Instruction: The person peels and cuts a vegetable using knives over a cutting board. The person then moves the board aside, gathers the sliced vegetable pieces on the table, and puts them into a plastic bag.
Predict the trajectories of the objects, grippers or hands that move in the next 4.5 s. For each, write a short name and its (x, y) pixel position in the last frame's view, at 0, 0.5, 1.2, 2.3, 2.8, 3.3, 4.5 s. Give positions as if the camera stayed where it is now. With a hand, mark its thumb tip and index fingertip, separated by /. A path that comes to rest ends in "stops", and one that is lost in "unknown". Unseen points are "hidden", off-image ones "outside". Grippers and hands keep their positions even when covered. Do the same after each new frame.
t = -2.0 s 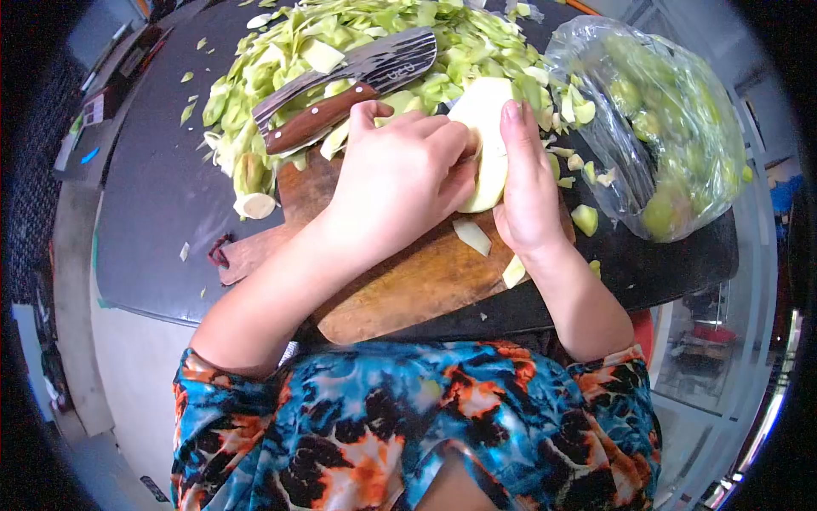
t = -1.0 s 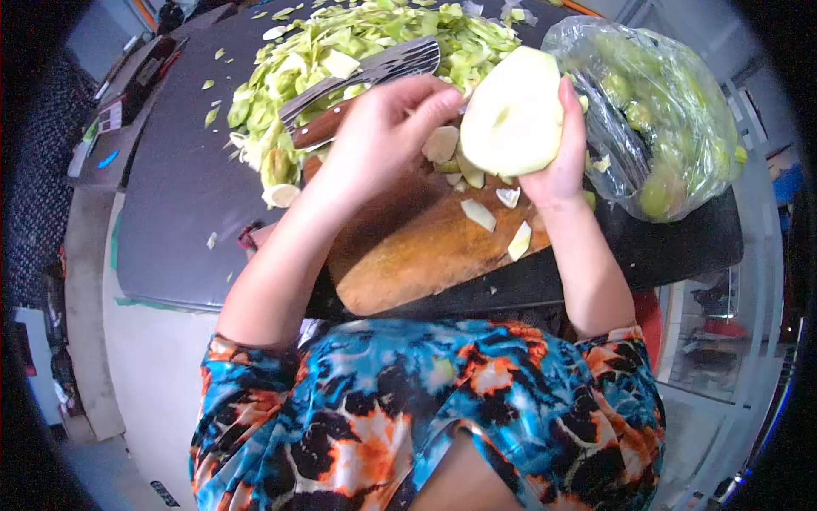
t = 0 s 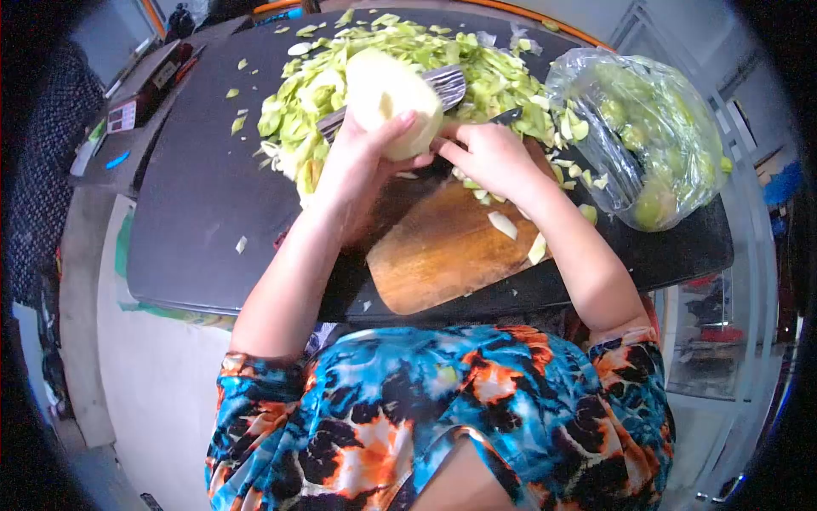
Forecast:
peeled pale chayote: (393, 102) (403, 107) (426, 135) (434, 148) (437, 152) stops
small black-handled knife: (492, 123) (506, 134) (518, 116) (519, 126) (518, 127) (516, 129) (519, 138)
left hand: (411, 111)/(398, 91) (404, 104)/(405, 91) (378, 98)/(417, 109) (397, 104)/(433, 120) (403, 104)/(438, 124) (406, 106)/(438, 127) (417, 113)/(442, 129)
right hand: (440, 144)/(446, 140) (517, 158)/(517, 139) (532, 158)/(520, 114) (477, 188)/(489, 118) (474, 185)/(489, 122) (473, 182)/(489, 125) (473, 183)/(494, 139)

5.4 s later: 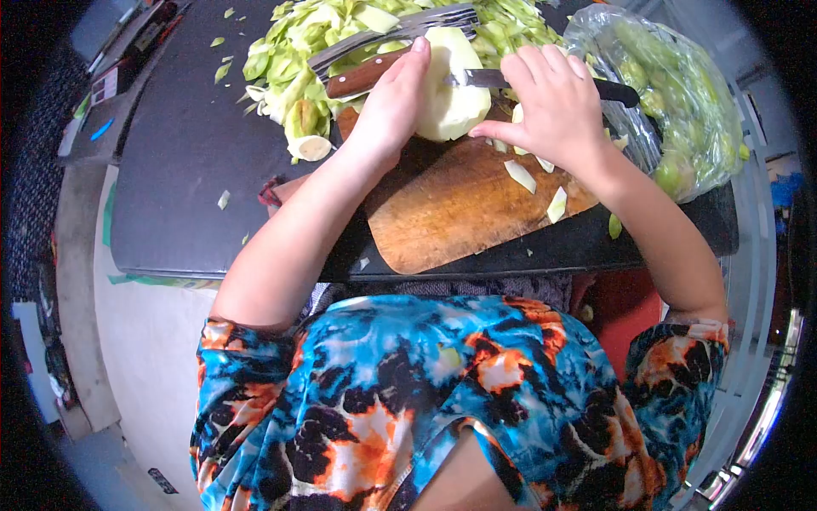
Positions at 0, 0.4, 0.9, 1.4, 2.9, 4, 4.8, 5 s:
peeled pale chayote: (448, 84) (446, 81) (437, 61) (432, 53) (407, 43) (508, 115) (656, 340) (669, 354)
small black-handled knife: (530, 80) (532, 100) (541, 94) (503, 83) (468, 93) hidden hidden hidden
right hand: (482, 127)/(513, 72) (486, 121)/(516, 95) (521, 110)/(546, 90) (483, 93)/(503, 82) (431, 99)/(473, 119) (495, 138)/(490, 104) (657, 345)/(663, 336) (673, 357)/(677, 349)

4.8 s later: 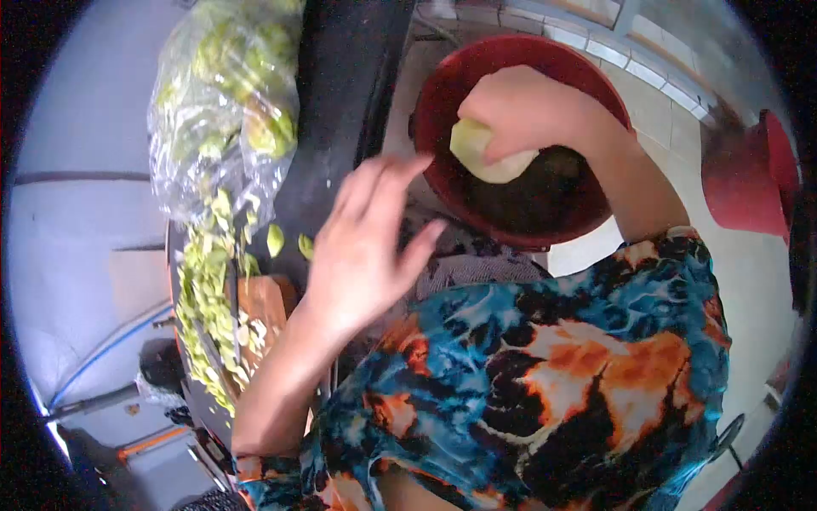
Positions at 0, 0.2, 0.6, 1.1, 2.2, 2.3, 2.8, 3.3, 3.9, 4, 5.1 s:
peeled pale chayote: (488, 151) (505, 141) hidden hidden hidden hidden hidden hidden hidden hidden hidden
unpeeled green chayote with brown patch: (268, 128) (268, 128) (268, 128) (268, 128) (252, 151) (241, 179) (159, 307) (169, 206) (298, 122) (263, 198) (238, 421)
left hand: (429, 227)/(421, 163) (512, 152)/(490, 88) (466, 168)/(448, 114) (232, 380)/(224, 370) (230, 401)/(230, 395) (225, 402)/(225, 395) (228, 401)/(219, 401) (230, 404)/(220, 399) (224, 402)/(212, 395) (234, 393)/(223, 382) (229, 428)/(227, 436)
right hand: (496, 149)/(490, 125) (515, 127)/(506, 109) (486, 157)/(444, 127) (285, 195)/(288, 176) (275, 165)/(226, 140) (265, 189)/(210, 170) (185, 315)/(128, 298) (175, 252)/(158, 172) (287, 174)/(275, 101) (262, 242)/(233, 179) (241, 216)/(237, 207)

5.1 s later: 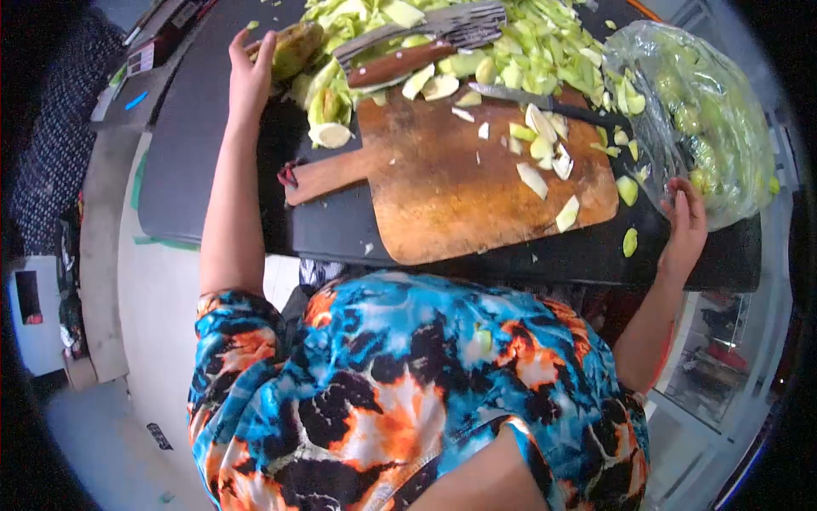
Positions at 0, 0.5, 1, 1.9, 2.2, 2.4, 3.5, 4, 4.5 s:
unpeeled green chayote with brown patch: (292, 51) (342, 32) stops
left hand: (273, 37)/(243, 33) (261, 36)/(246, 34) (247, 198)/(232, 177) (296, 171)/(285, 158) (305, 166)/(296, 159) (305, 166)/(298, 158) (312, 168)/(306, 161) (310, 164)/(304, 158) (308, 161)/(305, 157)
right hand: (682, 194)/(680, 177) (679, 212)/(679, 201) (644, 225)/(653, 213) (648, 197)/(651, 191) (649, 197)/(651, 192) (648, 197)/(651, 191) (635, 206)/(640, 205) (638, 206)/(641, 207) (657, 173)/(660, 169)

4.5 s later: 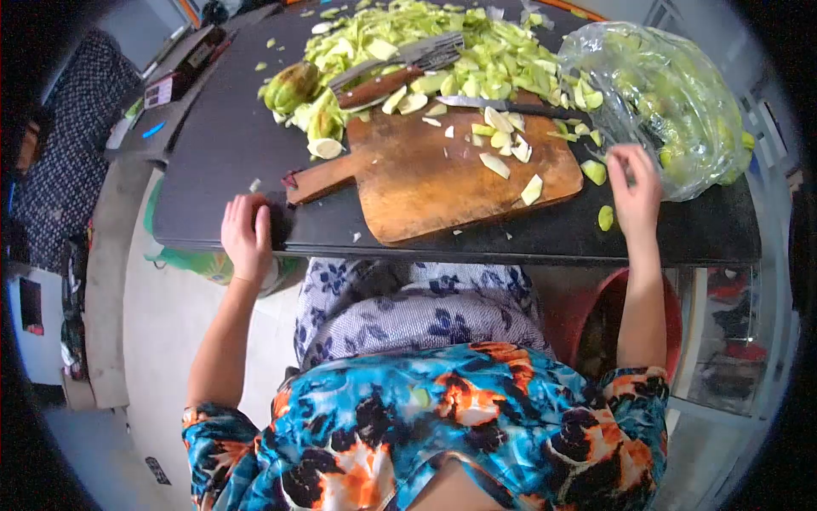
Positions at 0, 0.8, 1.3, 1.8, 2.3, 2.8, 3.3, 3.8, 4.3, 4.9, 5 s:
small black-handled knife: (511, 107) (508, 103) (505, 70) outside (471, 103) (535, 98) (497, 91) (456, 92) (314, 36) (459, 82) (501, 93)
wooden cutting board: (460, 166) (460, 166) (460, 166) (448, 163) (437, 68) outside outside outside outside outside outside
left hand: (263, 207)/(261, 204) (373, 106)/(378, 76) (336, 100)/(319, 86) (319, 203)/(324, 163) (282, 54)/(276, 67) (161, 7)/(162, 38) (146, 3)/(147, 38) (127, 35)/(146, 47) (110, 24)/(120, 35) (115, 21)/(128, 30) (116, 35)/(128, 41)
right hand: (612, 159)/(614, 153) (568, 124)/(552, 103) (559, 70)/(561, 64) outside (524, 191)/(536, 192) (572, 133)/(579, 146) (504, 97)/(508, 104) (475, 95)/(486, 106) (340, 46)/(356, 52) (483, 113)/(504, 129) (531, 131)/(542, 145)

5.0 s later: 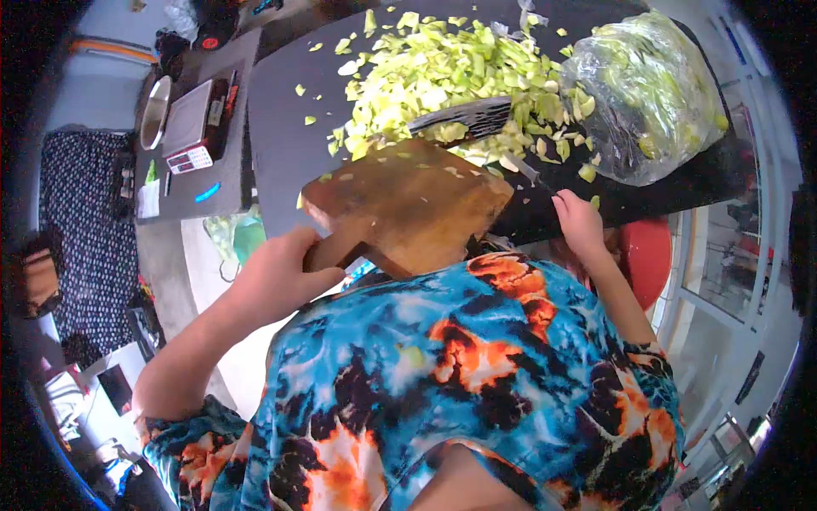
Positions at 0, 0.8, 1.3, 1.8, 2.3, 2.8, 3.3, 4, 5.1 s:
small black-handled knife: (536, 180) (491, 176) (461, 203) (303, 201) (171, 261) (286, 189) (296, 184) (305, 180) (305, 180)
unpeeled green chayote with brown patch: (371, 154) (371, 154) (371, 154) (371, 154) (371, 154) (371, 154) (369, 152) (366, 148) (299, 147)
wooden cutting board: (411, 204) (334, 212) (275, 225) (291, 182) stops
left hand: (334, 275)/(316, 256) (263, 314)/(269, 312) (283, 294)/(276, 295) (308, 251)/(303, 246) (294, 285)/(297, 283) (336, 184)/(333, 170) (320, 180)/(316, 166) (378, 159)/(370, 131) (359, 106)/(342, 90)
right hand: (553, 200)/(559, 199) (529, 197)/(530, 199) (500, 219)/(501, 219) (322, 214)/(325, 205) (239, 467)/(218, 442) (209, 452)/(211, 439) (255, 446)/(262, 430) (480, 247)/(489, 235) (478, 118)/(478, 125)

